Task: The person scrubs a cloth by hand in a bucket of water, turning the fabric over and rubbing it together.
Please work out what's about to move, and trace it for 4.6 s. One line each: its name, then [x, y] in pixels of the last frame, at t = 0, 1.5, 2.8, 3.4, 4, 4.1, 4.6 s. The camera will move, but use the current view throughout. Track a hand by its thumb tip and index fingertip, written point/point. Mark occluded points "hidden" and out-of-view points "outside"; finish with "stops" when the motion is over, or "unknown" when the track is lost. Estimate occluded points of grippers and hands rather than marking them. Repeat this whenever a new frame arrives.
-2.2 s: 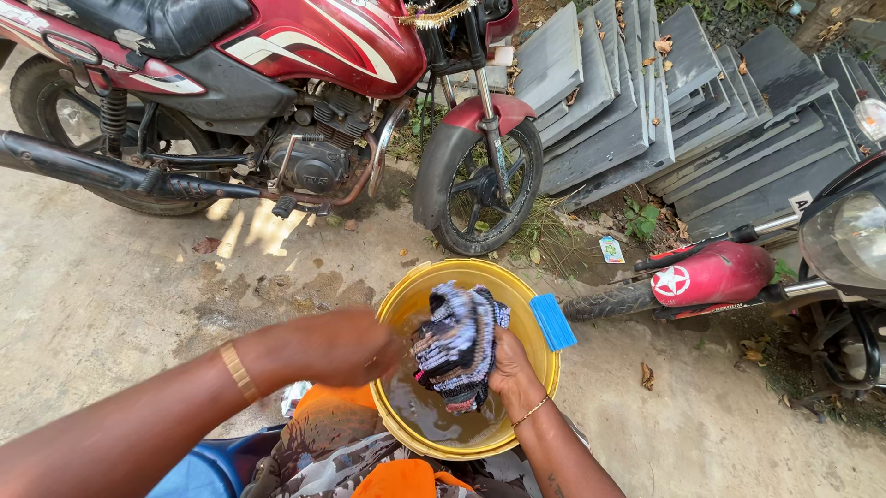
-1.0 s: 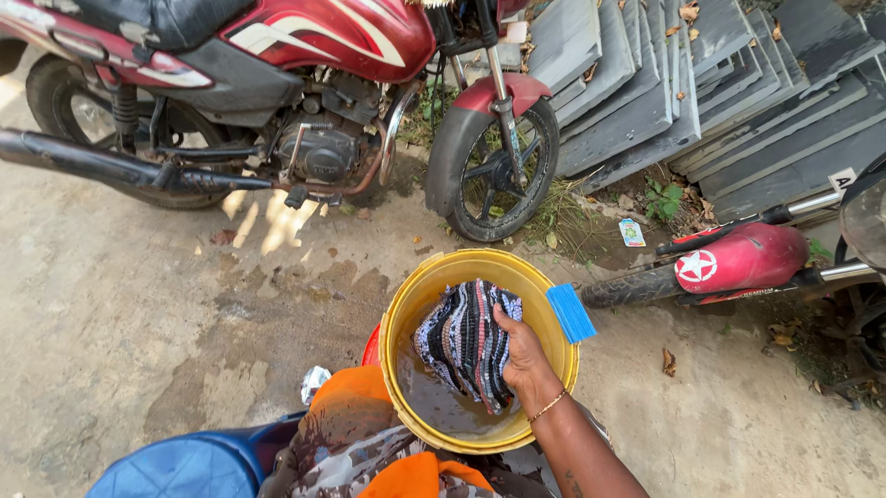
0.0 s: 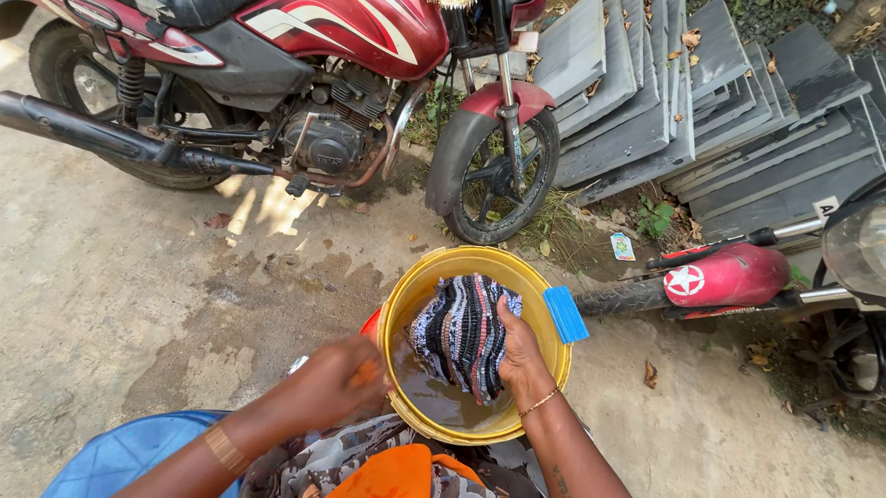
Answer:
striped woven cloth: [462, 336] [467, 332] [467, 327] [469, 313] [477, 310] [480, 310] [455, 337]
left hand: [388, 388]/[369, 381] [452, 285]/[458, 295] [471, 329]/[471, 294] [457, 282]/[447, 269] [459, 260]/[440, 252] [472, 274]/[453, 265] [458, 302]/[448, 282]
right hand: [503, 294]/[483, 292] [522, 298]/[492, 297] [479, 315]/[491, 292] [491, 306]/[513, 290] [505, 295]/[510, 288] [503, 293]/[516, 282] [487, 310]/[468, 304]

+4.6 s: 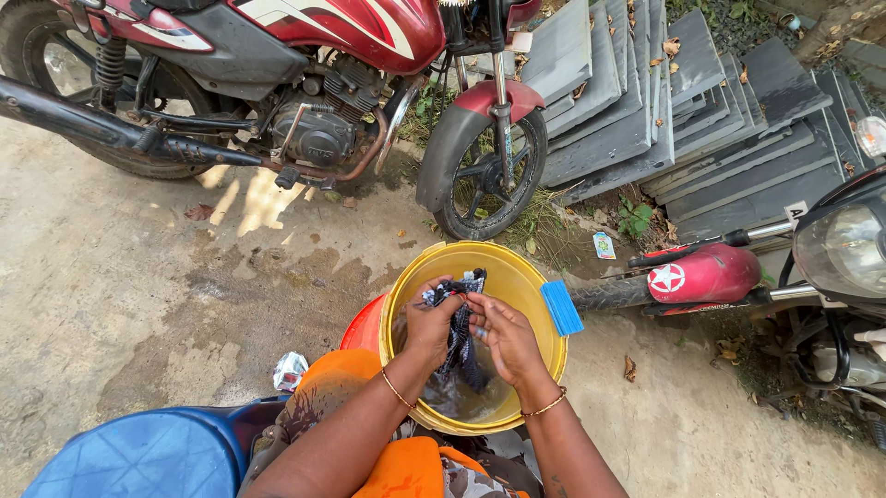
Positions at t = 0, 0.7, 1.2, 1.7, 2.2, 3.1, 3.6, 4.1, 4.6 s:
striped woven cloth: [458, 329] [465, 325] [454, 327] [456, 357] [460, 361] [460, 355] [466, 361] [482, 298] [467, 314]
left hand: [462, 295]/[451, 275] [453, 286]/[446, 276] [447, 299]/[446, 284] [443, 299]/[454, 292] [453, 302]/[470, 298] [458, 302]/[470, 300] [465, 304]/[482, 310] [456, 264]/[471, 271] [461, 276]/[476, 274]
right hand: [490, 302]/[470, 297] [494, 303]/[494, 295] [518, 346]/[497, 284] [444, 294]/[472, 251] [456, 297]/[469, 255] [476, 288]/[492, 269] [477, 297]/[498, 262] [435, 371]/[469, 299] [472, 299]/[504, 260]

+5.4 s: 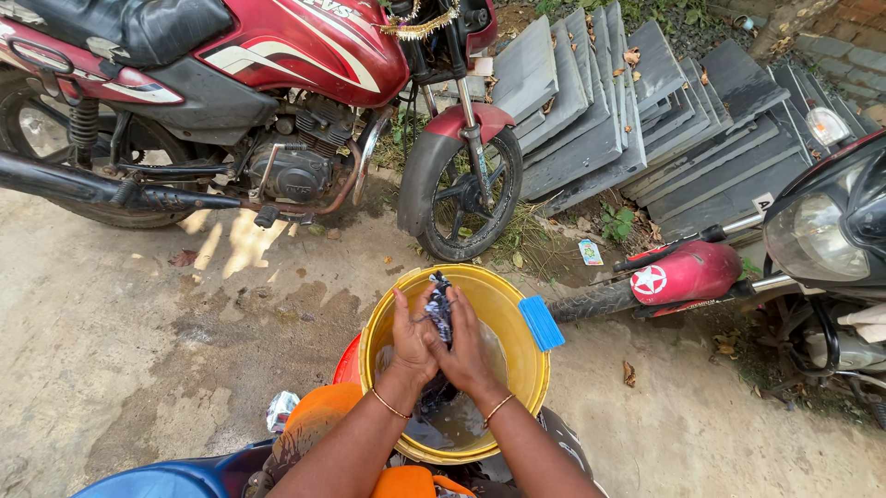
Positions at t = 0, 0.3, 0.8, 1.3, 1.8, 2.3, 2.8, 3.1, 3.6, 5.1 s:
striped woven cloth: [438, 332] [458, 340] [467, 346] [450, 350] [439, 370] [437, 341] [433, 357] [433, 357] [447, 329] [451, 330]
left hand: [395, 292]/[442, 285] [429, 294]/[441, 295] [480, 356]/[462, 283] [438, 298]/[453, 304] [438, 296]/[458, 301] [414, 294]/[437, 304] [419, 295]/[452, 303] [411, 294]/[446, 303] [407, 292]/[439, 297] [468, 316]/[429, 288]
right hand: [429, 333]/[455, 291] [476, 301]/[482, 284] [503, 298]/[482, 285] [489, 297]/[507, 275] [442, 326]/[456, 280] [409, 401]/[431, 331] [411, 372]/[451, 300] [420, 420]/[452, 336] [379, 403]/[405, 326] [478, 303]/[470, 291]

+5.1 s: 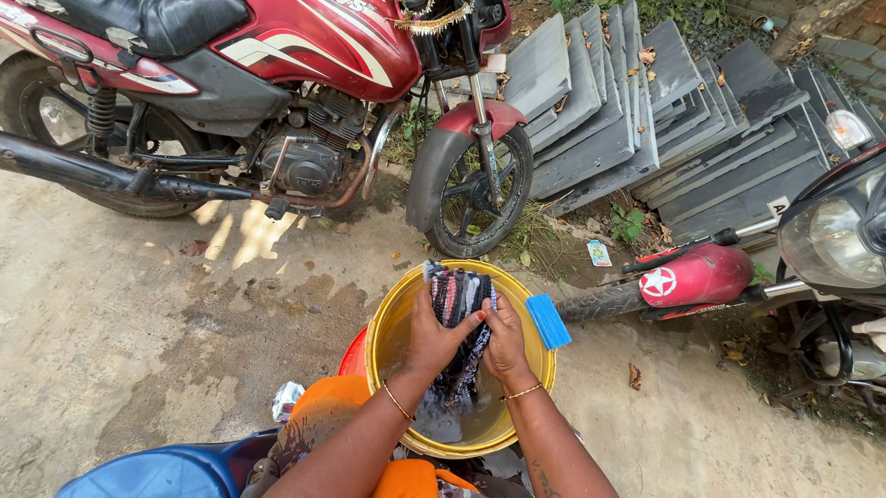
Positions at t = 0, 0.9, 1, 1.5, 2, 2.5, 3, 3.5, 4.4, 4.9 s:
striped woven cloth: [458, 325] [468, 334] [464, 334] [452, 340] [452, 344] [448, 353] [460, 344] [447, 340] [465, 357] [452, 348]
left hand: [477, 311]/[437, 282] [459, 304]/[452, 297] [447, 295]/[442, 291] [444, 302]/[443, 299] [450, 301]/[447, 299] [448, 301]/[439, 299] [436, 291]/[454, 295] [418, 288]/[446, 284] [483, 336]/[480, 321] [424, 288]/[435, 302]
right hand: [487, 299]/[479, 287] [499, 299]/[512, 284] [501, 299]/[503, 294] [474, 280]/[472, 298] [477, 288]/[477, 304] [464, 300]/[471, 319] [495, 296]/[488, 301] [451, 326]/[473, 329] [485, 329]/[490, 308] [494, 306]/[494, 307]

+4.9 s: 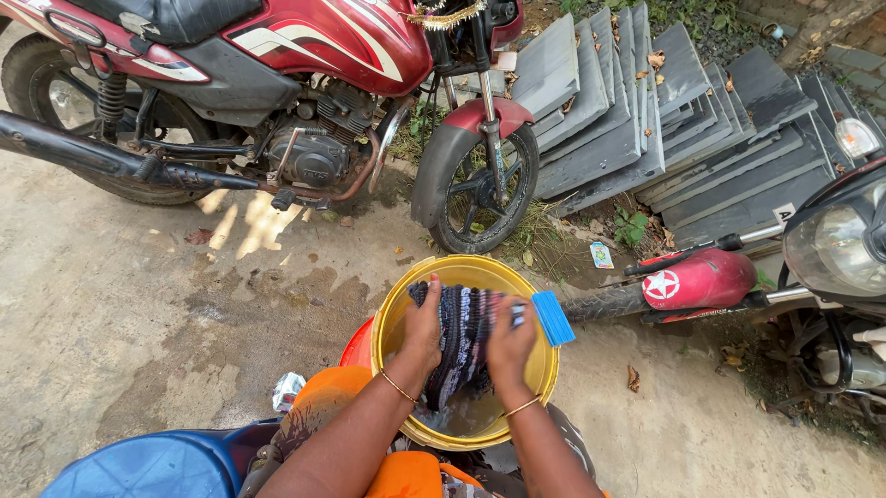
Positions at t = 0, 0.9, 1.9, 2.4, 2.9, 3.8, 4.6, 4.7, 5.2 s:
left hand: [434, 279]/[443, 293] [453, 293]/[462, 300] [458, 289]/[472, 301] [463, 287]/[455, 288] [464, 294]/[460, 295] [447, 289]/[458, 298] [452, 283]/[467, 289] [446, 281]/[461, 287] [449, 283]/[455, 290]
right hand: [504, 298]/[503, 300] [473, 283]/[483, 295] [482, 290]/[493, 299] [455, 325]/[481, 306] [512, 302]/[521, 296] [448, 334]/[469, 314] [491, 289]/[489, 286] [489, 294]/[485, 282] [491, 303]/[501, 285]

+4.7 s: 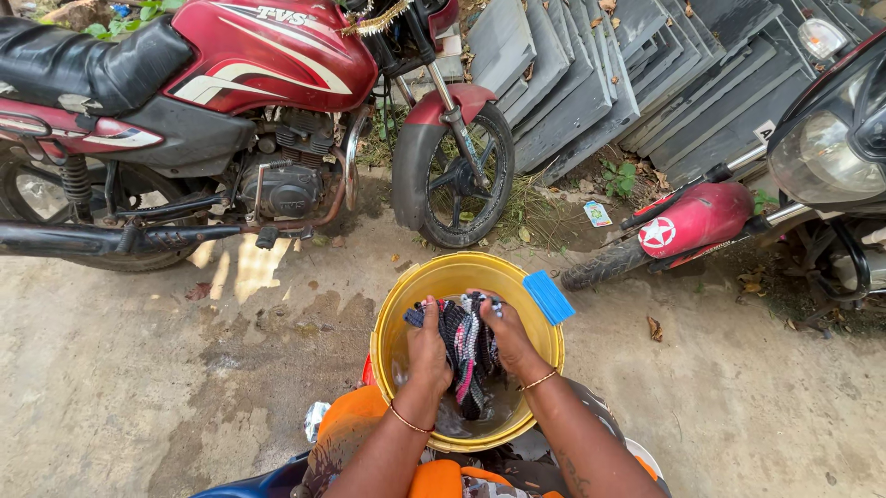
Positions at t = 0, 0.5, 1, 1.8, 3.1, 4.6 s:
striped woven cloth: [462, 349] [468, 347] [456, 358] [467, 348] [481, 310] [465, 353]
left hand: [429, 301]/[447, 303] [433, 303]/[441, 307] [416, 312]/[437, 318] [443, 311]/[457, 319] [400, 304]/[423, 306] [441, 318]/[432, 324]
right hand: [475, 305]/[470, 292] [479, 313]/[487, 292] [438, 357]/[452, 328] [460, 319]/[476, 303] [479, 268]/[495, 224] [476, 330]/[495, 310]

